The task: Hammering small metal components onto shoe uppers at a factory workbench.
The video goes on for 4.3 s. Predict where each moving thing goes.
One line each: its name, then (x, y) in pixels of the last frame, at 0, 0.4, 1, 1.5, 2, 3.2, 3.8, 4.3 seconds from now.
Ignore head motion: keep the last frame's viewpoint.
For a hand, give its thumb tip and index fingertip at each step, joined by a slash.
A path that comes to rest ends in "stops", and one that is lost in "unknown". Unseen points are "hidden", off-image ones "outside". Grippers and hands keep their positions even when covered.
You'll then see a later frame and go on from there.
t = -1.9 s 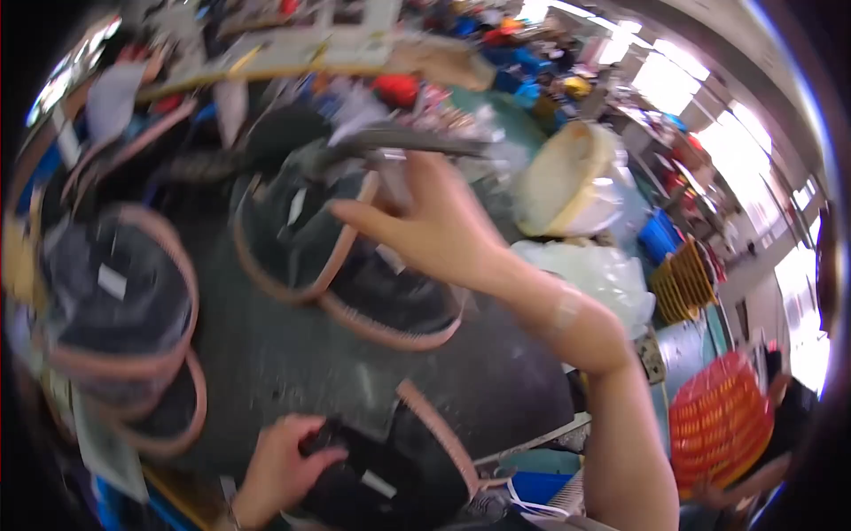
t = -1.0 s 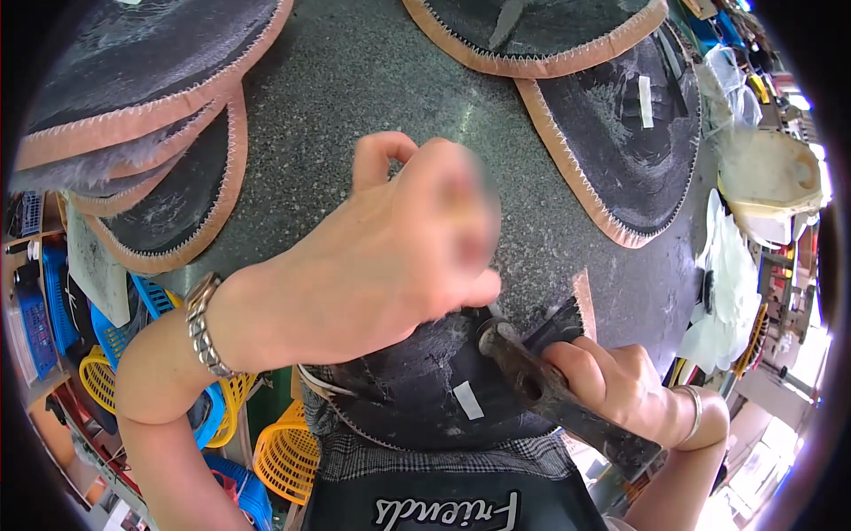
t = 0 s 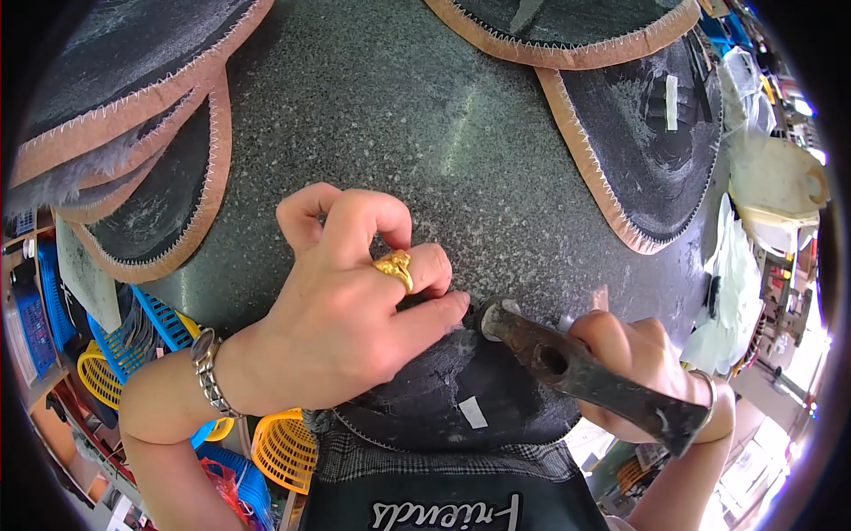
metal hammer: (574, 369) (571, 372) (579, 364) (568, 371) (564, 351) (554, 378) (568, 377) (583, 365)
black shoe upper with tan trim: (459, 392) (461, 390) (460, 390) (461, 391) (468, 387) (474, 405) (472, 397) (464, 384)
left hand: (423, 322)/(448, 307) (432, 329)/(456, 297) (420, 326)/(455, 307) (436, 325)/(457, 310) (405, 337)/(449, 321) (404, 362)/(438, 334) (389, 378)/(426, 355) (418, 324)/(431, 320)
right hand: (562, 374)/(568, 345) (559, 371)/(569, 344) (577, 377)/(575, 342) (564, 364)/(576, 344) (563, 352)/(580, 328) (540, 362)/(565, 343) (531, 357)/(563, 352) (563, 380)/(575, 349)

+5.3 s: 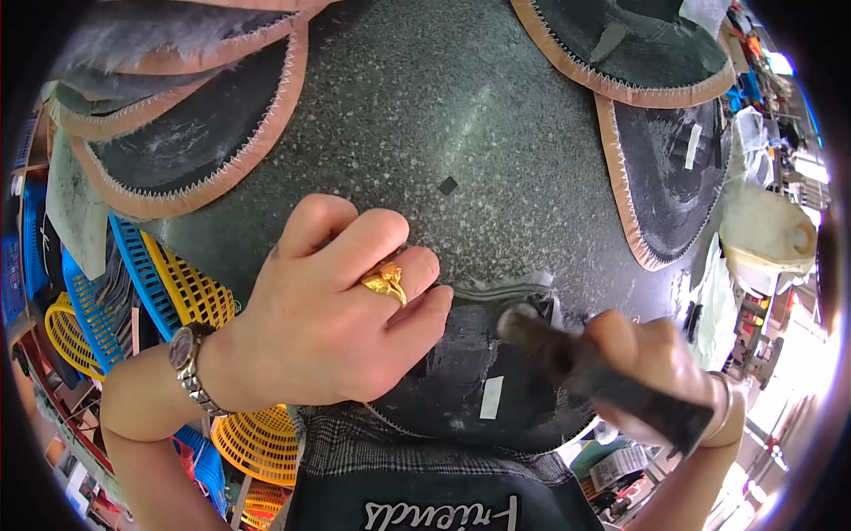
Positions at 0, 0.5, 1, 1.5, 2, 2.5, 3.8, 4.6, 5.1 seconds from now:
metal hammer: (588, 369) (591, 359) (557, 355) (549, 353) (573, 341) (566, 353) (542, 362) (743, 295) (710, 157)
black shoe upper with tan trim: (479, 372) (479, 372) (474, 373) (471, 377) (483, 378) (487, 379) (499, 394) outside outside
black shoe upper with tan trim: (628, 46) (628, 46) (628, 46) (628, 46) (628, 46) (628, 46) (628, 46) (628, 46) (596, 13)
left hand: (397, 312)/(441, 298) (407, 324)/(435, 299) (407, 324)/(431, 296) (412, 328)/(434, 307) (429, 334)/(436, 302) (442, 338)/(435, 319) (463, 376)/(462, 358) unknown
right hand: (570, 370)/(572, 357) (563, 343)/(591, 333) (553, 345)/(568, 327) (550, 348)/(565, 312) (554, 344)/(559, 311) (544, 348)/(559, 324) (548, 348)/(562, 322) (713, 296)/(731, 275) (691, 163)/(696, 148)

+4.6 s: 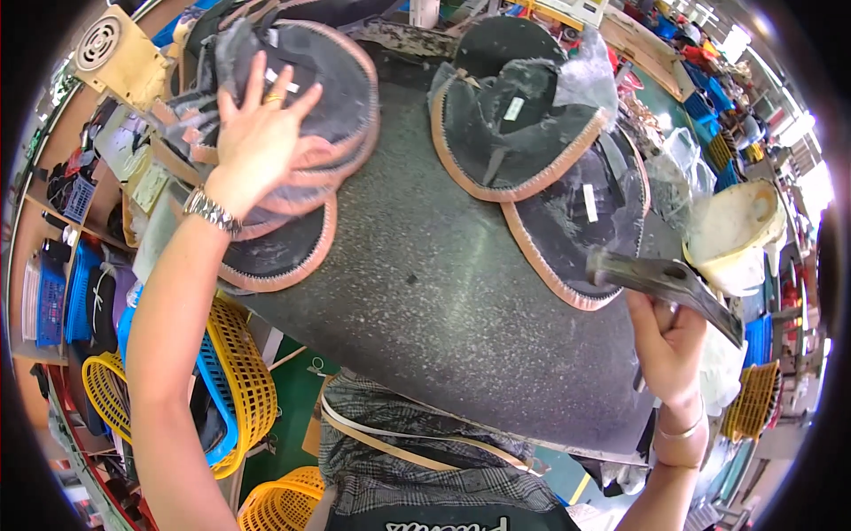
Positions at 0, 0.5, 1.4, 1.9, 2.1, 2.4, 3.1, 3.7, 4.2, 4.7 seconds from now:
metal hammer: (665, 285) (623, 202) (679, 210) (545, 364) (549, 364) (549, 363) (605, 404) (573, 402) (571, 400) (565, 402)
black shoe upper with tan trim: (303, 100) (377, 84) stops
black shoe upper with tan trim: (516, 130) (516, 135) (455, 428) (438, 389) (439, 386) (442, 385) (466, 350) (478, 348) (485, 357) (485, 357)
small grey fabric scrap: (495, 165) (495, 165) (495, 165) hidden hidden hidden (505, 396) (489, 384) (475, 373) hidden
left hand: (322, 128)/(311, 73) (522, 75)/(540, 51) (462, 346)/(424, 336) (455, 467)/(482, 463) (458, 461)/(478, 452) (458, 459)/(474, 451) (489, 393)/(499, 385) (511, 403)/(514, 391) (498, 341)/(489, 343) (443, 448)/(474, 435)
right hand: (636, 301)/(644, 277) (607, 216)/(610, 202) (638, 218)/(643, 209) (540, 366)/(542, 355) (539, 368)/(543, 352) (540, 365)/(547, 354) (603, 399)/(607, 387) (571, 412)/(581, 396) (568, 408)/(578, 394) (564, 405)/(574, 395)

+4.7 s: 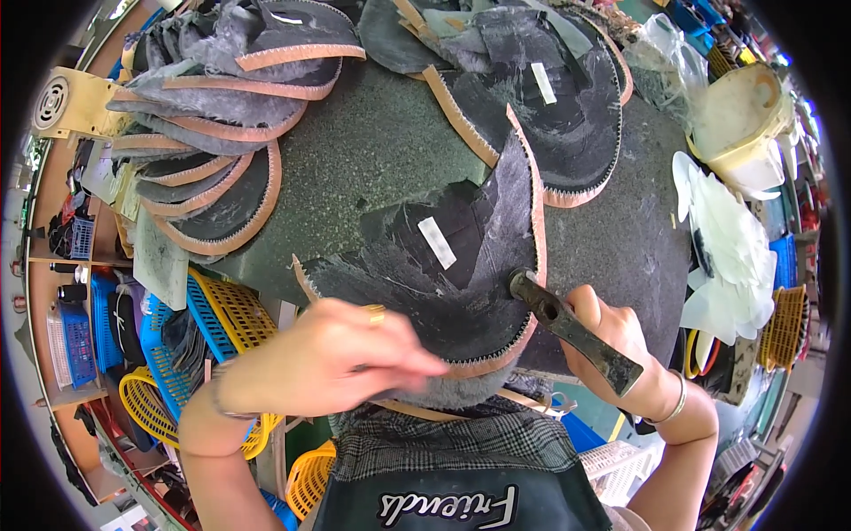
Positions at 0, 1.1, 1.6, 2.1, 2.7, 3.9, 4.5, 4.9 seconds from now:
metal hammer: (565, 323) (567, 328) (563, 335) (566, 325) (535, 343) (567, 276) (572, 270) (538, 310)
black shoe upper with tan trim: (439, 272) (439, 272) (451, 275) (433, 272) (463, 345) (459, 328) (458, 328) (464, 335)
left hand: (413, 388)/(444, 370) (400, 440)/(381, 430) (470, 310)/(473, 303) (390, 215)/(387, 197) (439, 272)/(429, 268) (443, 278)/(448, 259) (428, 271)/(434, 265) (434, 290)/(442, 259)
right hand: (565, 327)/(573, 314) (565, 333)/(576, 317) (561, 347)/(577, 324) (568, 328)/(574, 313) (542, 351)/(547, 333) (564, 295)/(555, 258) (563, 300)/(552, 263) (533, 306)/(537, 283)

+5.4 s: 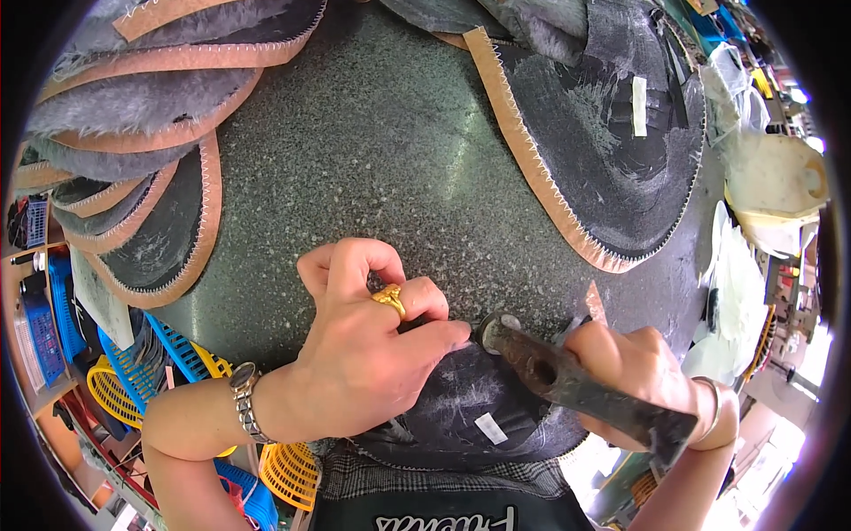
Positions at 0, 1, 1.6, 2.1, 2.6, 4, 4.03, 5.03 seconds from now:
metal hammer: (565, 381) (572, 391) (566, 386) (568, 385) (532, 407) (562, 387) (561, 387) (568, 389)
black shoe upper with tan trim: (472, 402) (485, 409) (486, 410) (482, 409) (473, 416) (472, 410) (471, 411) (470, 422)
left hand: (432, 341)/(464, 336) (428, 356)/(462, 345) (437, 364)/(456, 351) (421, 375)/(446, 359) (412, 384)/(425, 371) (411, 392)/(396, 384) (410, 392)/(395, 383) (410, 387)/(411, 381)
right hand: (571, 393)/(574, 365) (555, 373)/(574, 355) (557, 374)/(568, 353) (542, 387)/(553, 359) (525, 386)/(555, 374) (553, 383)/(559, 374) (552, 382)/(558, 373) (553, 387)/(560, 383)

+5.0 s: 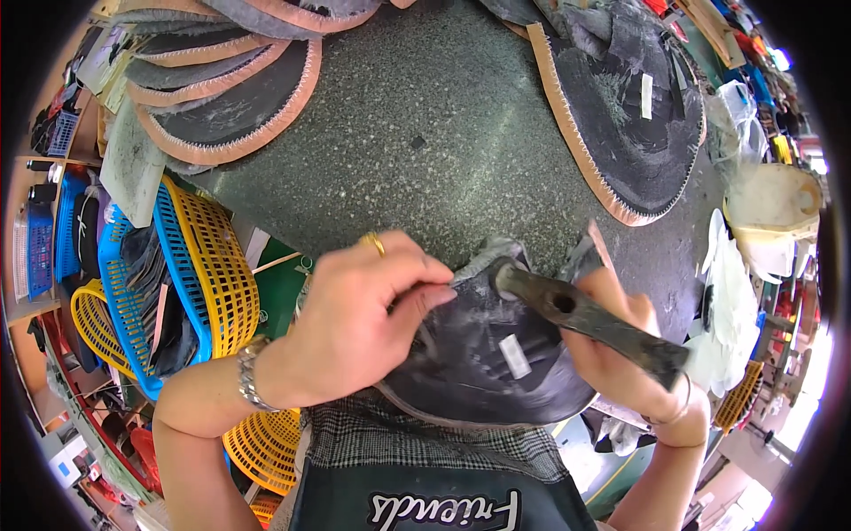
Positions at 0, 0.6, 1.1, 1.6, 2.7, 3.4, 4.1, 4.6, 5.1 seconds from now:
metal hammer: (582, 316) (592, 309) (599, 273) (565, 315) (567, 281) (556, 279) (538, 287) (549, 269) (752, 308)
black shoe upper with tan trim: (485, 345) (476, 318) (476, 312) (476, 308) (476, 318) (482, 324) (501, 338) (498, 339) outside
left hand: (435, 292)/(442, 274) (464, 255)/(457, 242) (417, 269)/(448, 247) (416, 272)/(452, 242) (415, 273)/(442, 248) (435, 281)/(445, 241) (444, 288)/(453, 266) (454, 328)/(457, 317) unknown
right hand: (567, 318)/(576, 304) (585, 317)/(588, 303) (585, 292)/(586, 263) (561, 299)/(569, 282) (554, 279)/(566, 254) (554, 286)/(544, 254) (552, 280)/(559, 260) (546, 286)/(535, 234) (719, 297)/(728, 291)

